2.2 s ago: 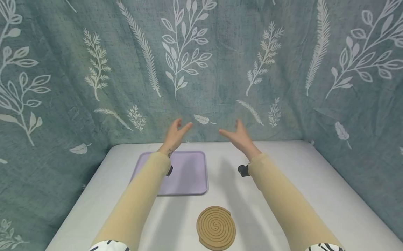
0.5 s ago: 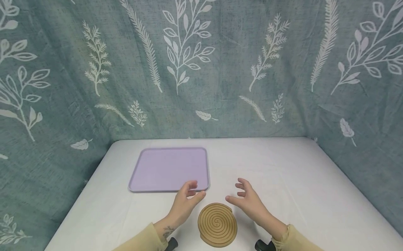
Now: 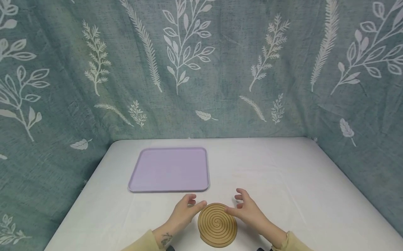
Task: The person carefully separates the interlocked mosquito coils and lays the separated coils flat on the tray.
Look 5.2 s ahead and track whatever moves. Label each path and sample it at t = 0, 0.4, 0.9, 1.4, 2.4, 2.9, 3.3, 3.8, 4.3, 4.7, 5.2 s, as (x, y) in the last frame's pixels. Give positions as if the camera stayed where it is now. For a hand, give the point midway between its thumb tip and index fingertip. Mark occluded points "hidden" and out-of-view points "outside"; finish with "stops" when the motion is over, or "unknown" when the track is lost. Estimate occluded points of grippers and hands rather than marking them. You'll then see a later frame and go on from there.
tan spiral mosquito coil: (217, 224) (217, 224) (217, 224) (217, 224) (217, 223) (213, 213) (211, 196) (209, 166) (209, 143) stops
tan spiral mosquito coil: (218, 225) (218, 225) (218, 225) (218, 226) (218, 224) (214, 213) (211, 196) (209, 166) (210, 143) stops
left hand: (205, 195) (206, 200) (208, 215) (209, 219) (208, 216) (211, 204) (211, 192) (209, 162) (208, 140) stops
right hand: (234, 196) (235, 203) (236, 206) (233, 209) (228, 210) (225, 199) (224, 184) (220, 163) (221, 141) stops

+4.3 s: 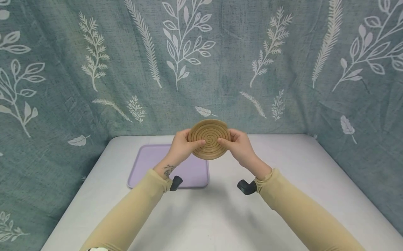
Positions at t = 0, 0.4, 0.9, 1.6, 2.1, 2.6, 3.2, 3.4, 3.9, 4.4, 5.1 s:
tan spiral mosquito coil: (210, 140) (211, 141) (210, 141) (208, 142) (207, 144) (207, 143) (208, 145) (209, 146) (211, 147) (213, 149) (213, 150)
right hand: (222, 138) (222, 138) (220, 140) (218, 140) (216, 141) (222, 140) (216, 142) (215, 143) (213, 137) stops

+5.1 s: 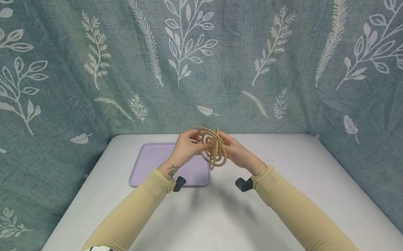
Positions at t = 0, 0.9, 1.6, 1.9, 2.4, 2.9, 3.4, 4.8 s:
right hand: (215, 138) (216, 144) (220, 143) (218, 143) (219, 145) (220, 143) stops

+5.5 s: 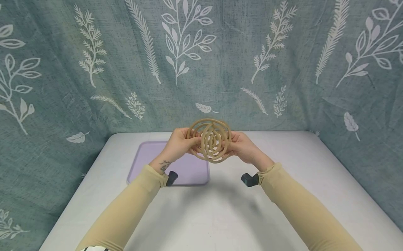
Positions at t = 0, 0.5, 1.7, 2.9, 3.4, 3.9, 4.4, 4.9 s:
tan spiral mosquito coil: (207, 139) (206, 139) (205, 136) (204, 136) (204, 133) (202, 130) stops
tan spiral mosquito coil: (215, 142) (216, 141) (217, 137) (217, 138) (218, 135) (218, 131) stops
left hand: (207, 139) (207, 138) (207, 133) (205, 134) (205, 131) stops
right hand: (222, 142) (224, 140) (227, 128) (224, 132) (226, 127) (227, 125) (225, 127) (227, 129)

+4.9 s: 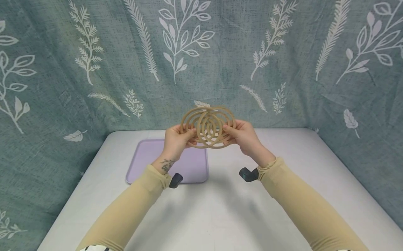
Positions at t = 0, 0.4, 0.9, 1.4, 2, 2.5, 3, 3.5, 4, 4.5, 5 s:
tan spiral mosquito coil: (200, 128) (199, 128) (199, 127) (198, 127) (196, 124) (195, 122) (193, 123) (191, 124) (187, 123) (169, 120) (126, 124)
tan spiral mosquito coil: (217, 127) (217, 128) (217, 126) (217, 127) (219, 124) (221, 120) (222, 121) (225, 123) (228, 120) (248, 117) (284, 117)
left hand: (201, 129) (200, 128) (199, 127) (199, 128) (198, 125) (197, 124) (195, 124) (193, 125) (188, 125) (169, 122) (129, 126)
right hand: (225, 127) (227, 127) (227, 125) (227, 127) (229, 123) (231, 120) (231, 122) (233, 123) (238, 122) (258, 118) (292, 119)

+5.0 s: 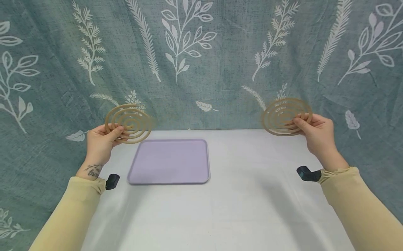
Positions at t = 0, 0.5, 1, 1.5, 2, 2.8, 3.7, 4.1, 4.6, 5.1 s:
tan spiral mosquito coil: (128, 124) (137, 128) (151, 154) (151, 162) stops
tan spiral mosquito coil: (286, 117) (283, 118) (283, 120) (283, 121) (282, 121) (283, 120) (217, 129) (194, 153) (188, 164) (187, 164)
left hand: (131, 126) (139, 130) (154, 153) (153, 159) (151, 159) (151, 161) (152, 158) (154, 161) (154, 164) (155, 165)
right hand: (294, 120) (291, 121) (292, 124) (292, 123) (291, 123) (292, 122) (230, 129) (205, 152) (195, 164) (192, 167)

